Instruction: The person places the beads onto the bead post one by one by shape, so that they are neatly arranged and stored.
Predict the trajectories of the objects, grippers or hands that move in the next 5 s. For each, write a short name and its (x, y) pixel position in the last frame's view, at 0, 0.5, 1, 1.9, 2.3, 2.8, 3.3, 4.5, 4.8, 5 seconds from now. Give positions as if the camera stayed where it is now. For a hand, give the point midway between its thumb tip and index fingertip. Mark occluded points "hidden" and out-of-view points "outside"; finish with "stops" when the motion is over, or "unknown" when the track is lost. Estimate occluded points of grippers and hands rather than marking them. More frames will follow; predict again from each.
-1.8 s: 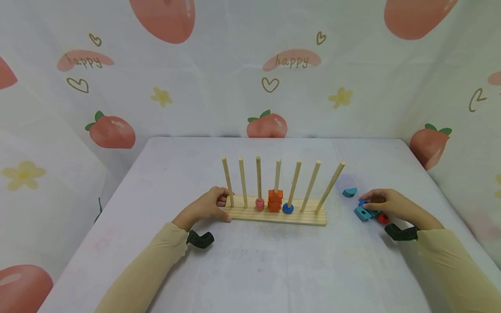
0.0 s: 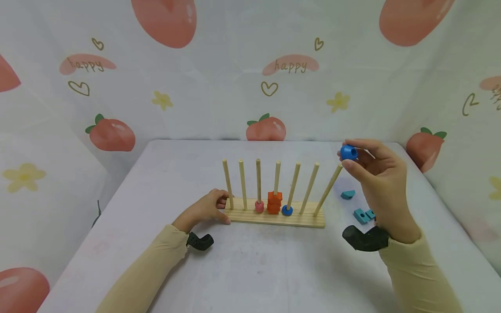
blue round bead: (348, 154) (314, 154) (302, 155) (299, 159) (299, 162) (298, 166) (293, 182) (289, 207) stops
right hand: (346, 153) (311, 153) (298, 155) (294, 158) (294, 160) (293, 166) (289, 183) (285, 209) stops

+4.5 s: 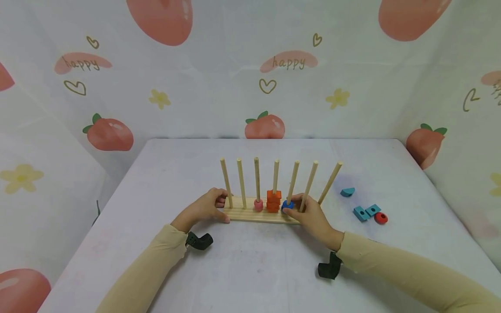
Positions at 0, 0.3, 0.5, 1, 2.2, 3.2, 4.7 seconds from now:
red round bead: (381, 218) (381, 218) (381, 218) (381, 218) (381, 218) (381, 217) (354, 161)
right hand: (285, 207) (284, 207) (284, 207) (293, 209) (389, 198) (378, 214) (352, 163)

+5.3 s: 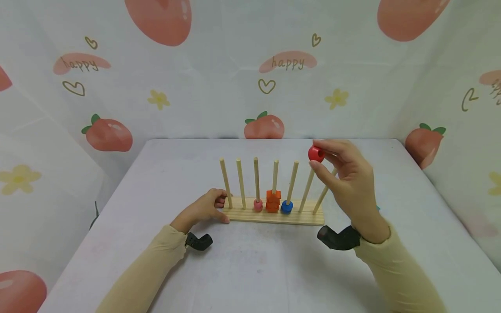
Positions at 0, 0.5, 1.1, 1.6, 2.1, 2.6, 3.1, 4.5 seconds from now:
red round bead: (316, 155) (301, 153) (298, 156) (297, 157) (296, 162) (295, 165) (293, 178) (289, 202)
right hand: (313, 154) (296, 153) (293, 156) (292, 156) (291, 160) (291, 164) (289, 177) (283, 204)

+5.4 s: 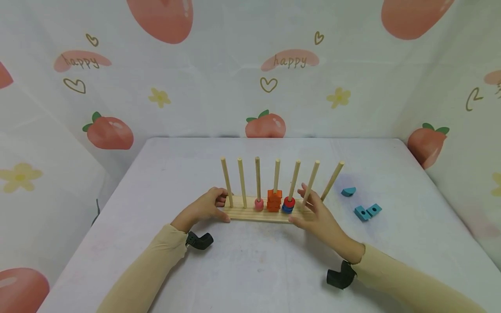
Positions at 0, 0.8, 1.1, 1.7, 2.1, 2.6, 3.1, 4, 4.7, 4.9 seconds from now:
teal semicircular bead: (374, 210) (374, 210) (374, 210) (374, 210) (374, 210) (376, 205) (375, 179) (365, 161) (338, 152) (329, 154)
right hand: (293, 202) (336, 206) (366, 189) (372, 204) (367, 213) (370, 206) (372, 182) (360, 161) (335, 151) (326, 153)

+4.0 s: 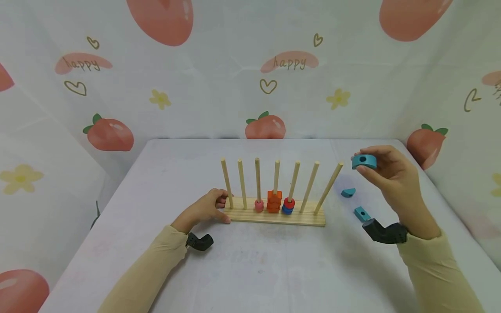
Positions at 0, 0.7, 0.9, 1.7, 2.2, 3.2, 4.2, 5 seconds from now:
teal semicircular bead: (364, 162) (337, 153) (328, 155) (319, 160) (316, 165) (306, 196) (302, 210) (302, 210)
right hand: (360, 162) (334, 152) (326, 154) (317, 160) (313, 166) (304, 198) (300, 213) (300, 213)

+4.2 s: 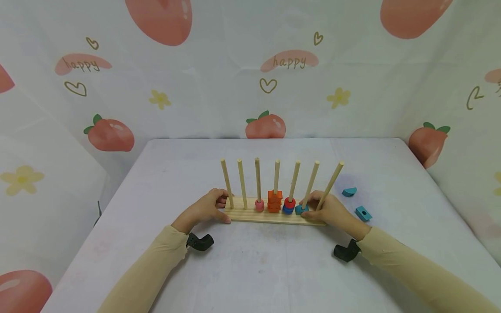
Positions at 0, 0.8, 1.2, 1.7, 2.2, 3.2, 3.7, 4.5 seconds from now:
teal semicircular bead: (363, 214) (363, 214) (363, 214) (363, 214) (362, 213) (355, 179) (357, 156) (326, 155)
right hand: (301, 213) (300, 213) (313, 199) (353, 191) (355, 209) (352, 178) (357, 156) (327, 155)

